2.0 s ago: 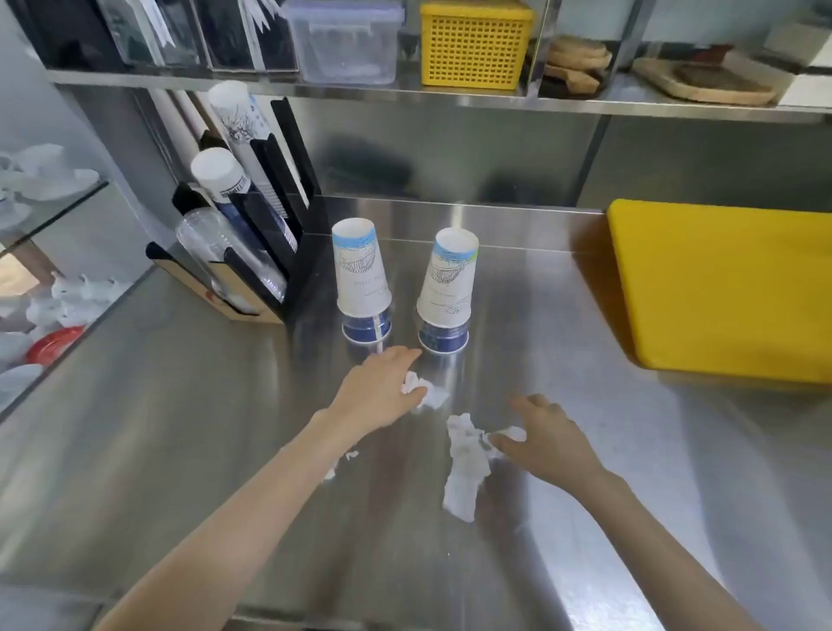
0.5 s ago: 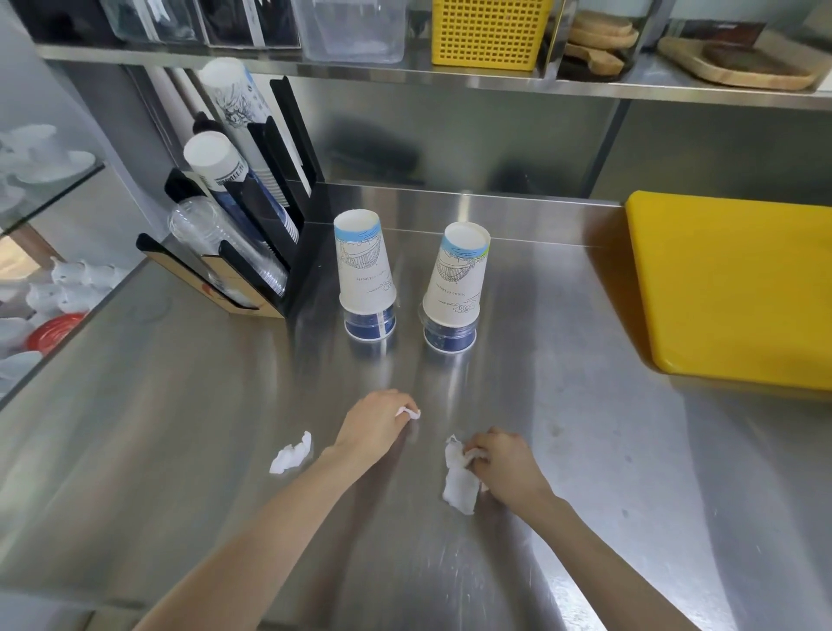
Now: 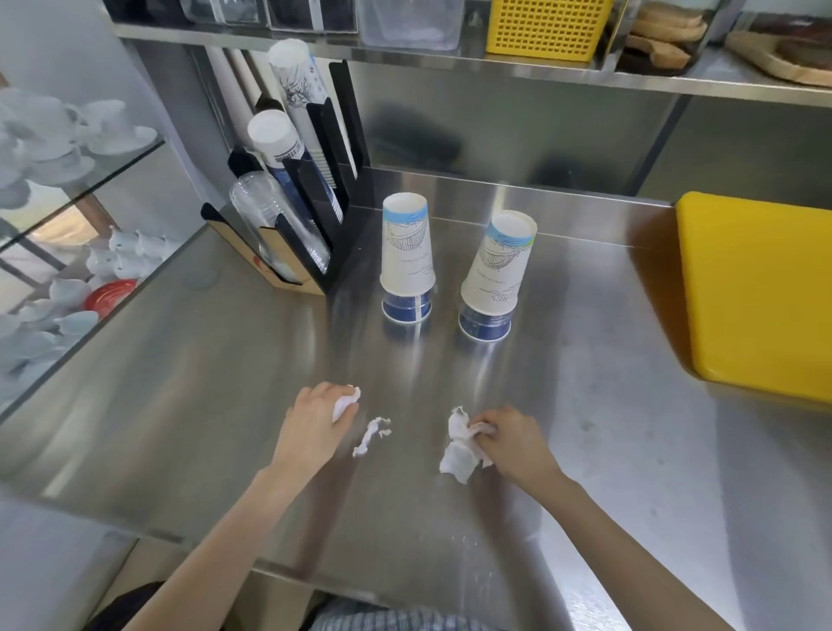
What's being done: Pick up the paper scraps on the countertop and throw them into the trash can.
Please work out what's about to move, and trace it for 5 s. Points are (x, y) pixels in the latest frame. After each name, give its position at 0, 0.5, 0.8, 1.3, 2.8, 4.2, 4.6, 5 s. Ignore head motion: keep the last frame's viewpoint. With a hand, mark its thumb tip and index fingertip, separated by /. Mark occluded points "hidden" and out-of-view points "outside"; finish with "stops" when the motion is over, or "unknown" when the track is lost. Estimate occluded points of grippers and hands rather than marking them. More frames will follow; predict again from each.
small crumpled paper scrap: (346, 403) (331, 427) (319, 425) (294, 437) outside outside outside outside
large white paper scrap: (460, 448) (426, 447) (388, 446) (362, 452) outside outside outside outside
left hand: (349, 402)/(356, 392) (319, 430)/(335, 420) (307, 427)/(322, 415) (280, 438)/(295, 422) outside outside outside outside
right hand: (486, 429)/(470, 432) (442, 429)/(427, 424) (401, 424)/(392, 418) (362, 431)/(358, 418) (121, 614)/(123, 602) outside outside outside

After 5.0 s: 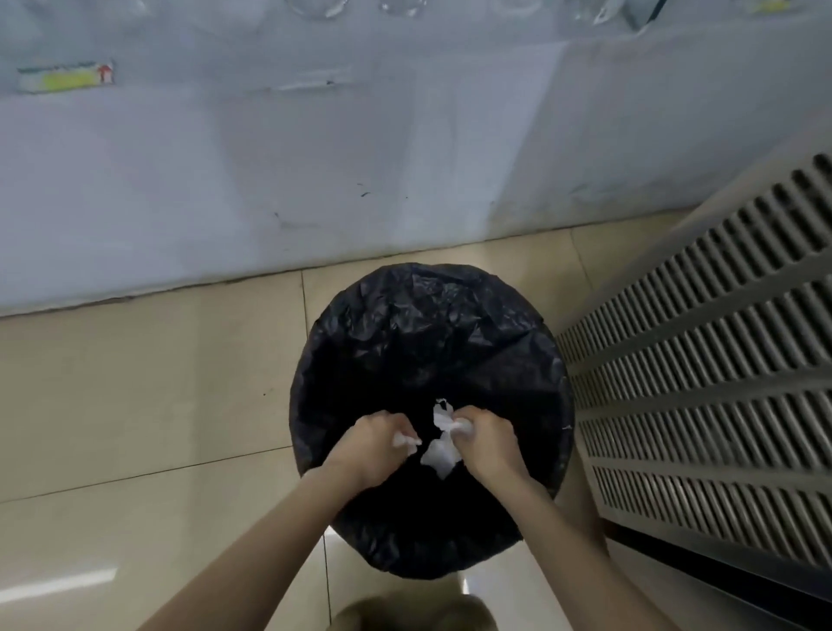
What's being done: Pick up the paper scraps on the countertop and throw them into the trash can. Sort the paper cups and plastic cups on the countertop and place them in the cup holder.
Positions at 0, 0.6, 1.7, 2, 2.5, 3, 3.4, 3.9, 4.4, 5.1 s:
left hand: (408, 439)/(415, 436) (415, 439)/(398, 382) unknown
right hand: (460, 424)/(451, 422) (424, 458)/(454, 387) unknown

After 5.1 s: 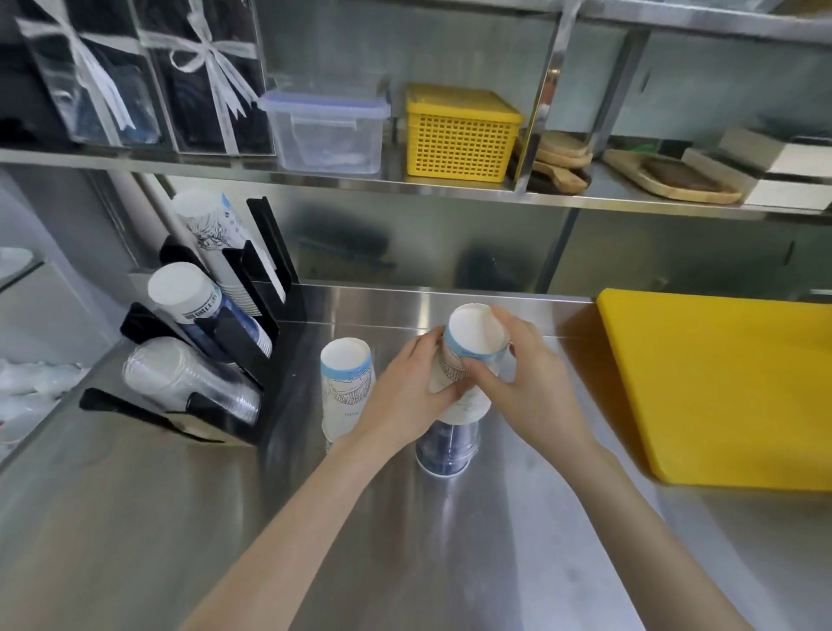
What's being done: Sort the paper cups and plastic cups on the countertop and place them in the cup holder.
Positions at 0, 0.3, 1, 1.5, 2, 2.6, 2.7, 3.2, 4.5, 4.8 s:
white paper cup with light blue band: (468, 359) (432, 378) (320, 548) (319, 553) (319, 553) (319, 553) (319, 553) (319, 553) hidden hidden
white paper cup with light blue band: (347, 386) (347, 386) (347, 386) (347, 386) (347, 386) (349, 374) (348, 365) (338, 363) (299, 542) (297, 537)
left hand: (475, 371)/(450, 319) (439, 395)/(410, 335) (321, 570)/(295, 519) (309, 545)/(284, 480) (331, 399)/(304, 352) (351, 367)/(333, 328) (350, 358)/(331, 317) (341, 355)/(312, 297) (306, 528)/(277, 477) (303, 450)/(289, 415)
right hand: (457, 354)/(482, 299) (423, 381)/(444, 313) (295, 565)/(304, 494) (314, 524)/(329, 462) (348, 416)/(368, 365) (349, 380)/(366, 339) (348, 370)/(366, 328) (337, 374)/(358, 318) (319, 557)/(318, 499) (361, 478)/(363, 435)

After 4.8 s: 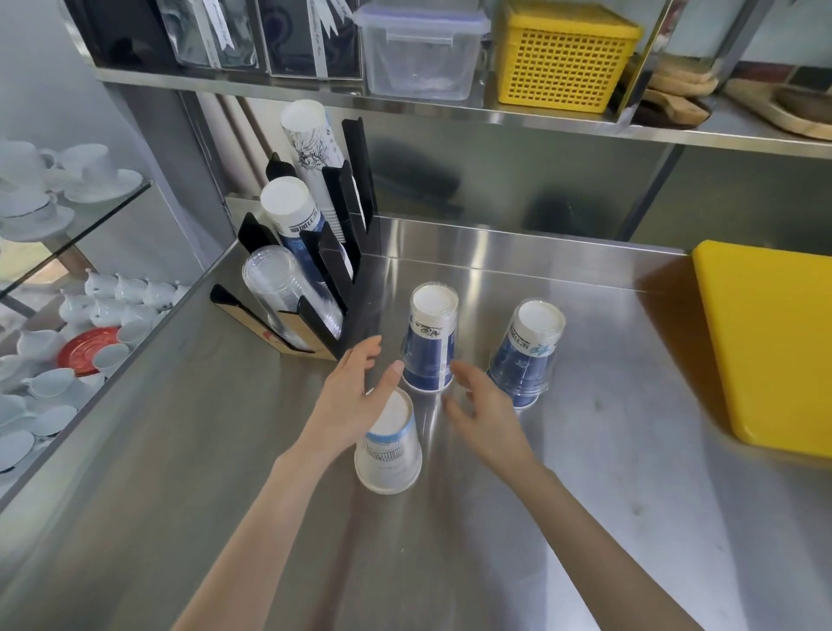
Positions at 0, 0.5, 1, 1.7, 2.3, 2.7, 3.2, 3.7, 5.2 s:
clear plastic cup: (430, 333) (432, 325) (440, 283) (516, 430) (510, 466) (508, 464) (508, 464) (508, 464) hidden
clear plastic cup: (528, 350) (528, 350) (528, 350) (528, 350) (528, 350) (528, 350) (530, 346) (540, 318) (513, 463)
left hand: (399, 356)/(383, 327) (429, 325)/(404, 286) (444, 291)/(433, 246) (527, 440)/(505, 384) (521, 479)/(495, 430) (509, 424)/(499, 406) (530, 365)/(496, 332) (539, 335)/(515, 303) (509, 488)/(489, 438)
right hand: (446, 389)/(448, 354) (441, 333)/(455, 297) (459, 300)/(472, 261) (554, 444)/(548, 409) (549, 477)/(542, 440) (568, 435)/(562, 407) (532, 347)/(561, 309) (546, 316)/(576, 279) (520, 477)/(545, 435)

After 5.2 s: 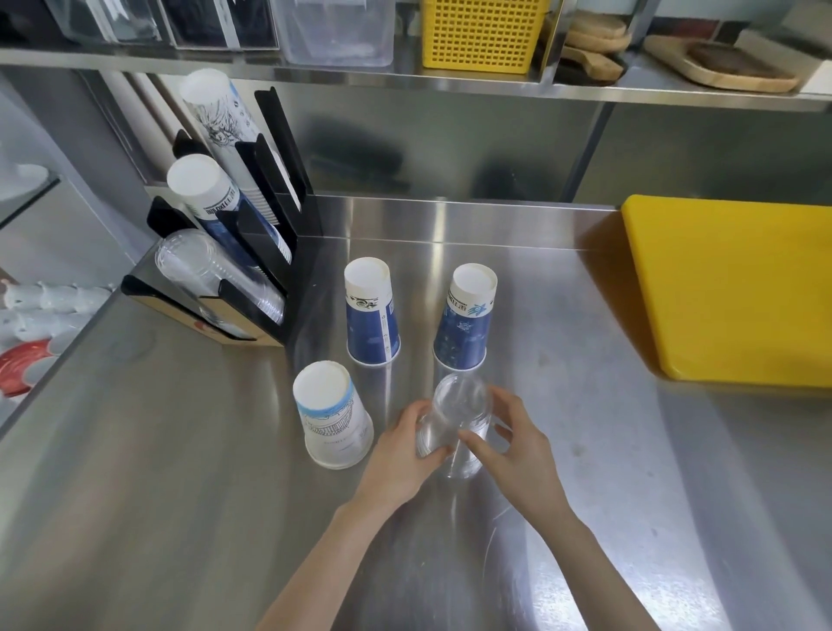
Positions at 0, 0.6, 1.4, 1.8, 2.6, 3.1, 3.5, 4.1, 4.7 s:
dark blue paper cup with snowflakes: (465, 317) (465, 317) (469, 261) (386, 190) (362, 302) (362, 308) (365, 313) (364, 265) (175, 101)
left hand: (454, 447)/(433, 402) (460, 315)/(450, 276) (475, 236)/(468, 203) (388, 153)/(381, 125) (362, 285)/(347, 250) (359, 295)/(343, 256) (365, 345)/(340, 302) (364, 306)/(345, 265) (197, 178)/(152, 100)
right hand: (459, 433)/(478, 390) (485, 341)/(505, 308) (470, 258)/(490, 220) (388, 186)/(407, 137) (363, 298)/(377, 265) (371, 310)/(379, 274) (364, 311)/(371, 264) (358, 269)/(370, 210) (153, 110)/outside

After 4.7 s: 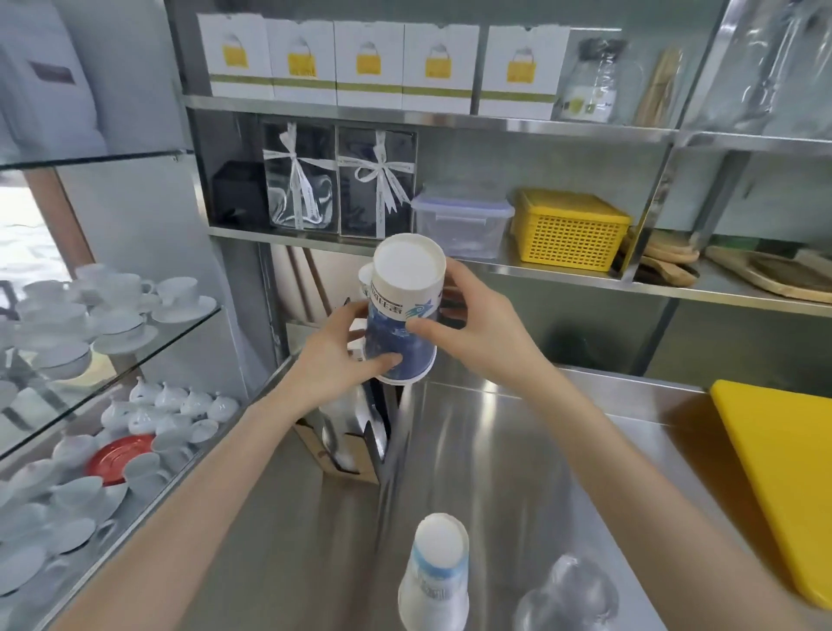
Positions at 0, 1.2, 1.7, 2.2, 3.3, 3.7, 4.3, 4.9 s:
white paper cup with light blue band: (435, 574) (435, 574) (435, 574) (435, 574) (432, 574) (439, 563) (448, 421) (397, 264)
dark blue paper cup with snowflakes: (404, 308) (360, 337) (357, 339) (362, 349) stops
left hand: (398, 353)/(377, 299) (352, 353)/(346, 316) (352, 356)/(353, 320) (360, 366)/(354, 317) (432, 628)/(413, 545) (439, 612)/(422, 552) (440, 461)/(420, 403) (391, 305)/(373, 258)
right hand: (406, 321)/(421, 251) (359, 350)/(365, 305) (368, 356)/(368, 318) (384, 374)/(390, 324) (425, 576)/(431, 499) (437, 555)/(445, 482) (451, 401)/(459, 345) (407, 250)/(410, 199)

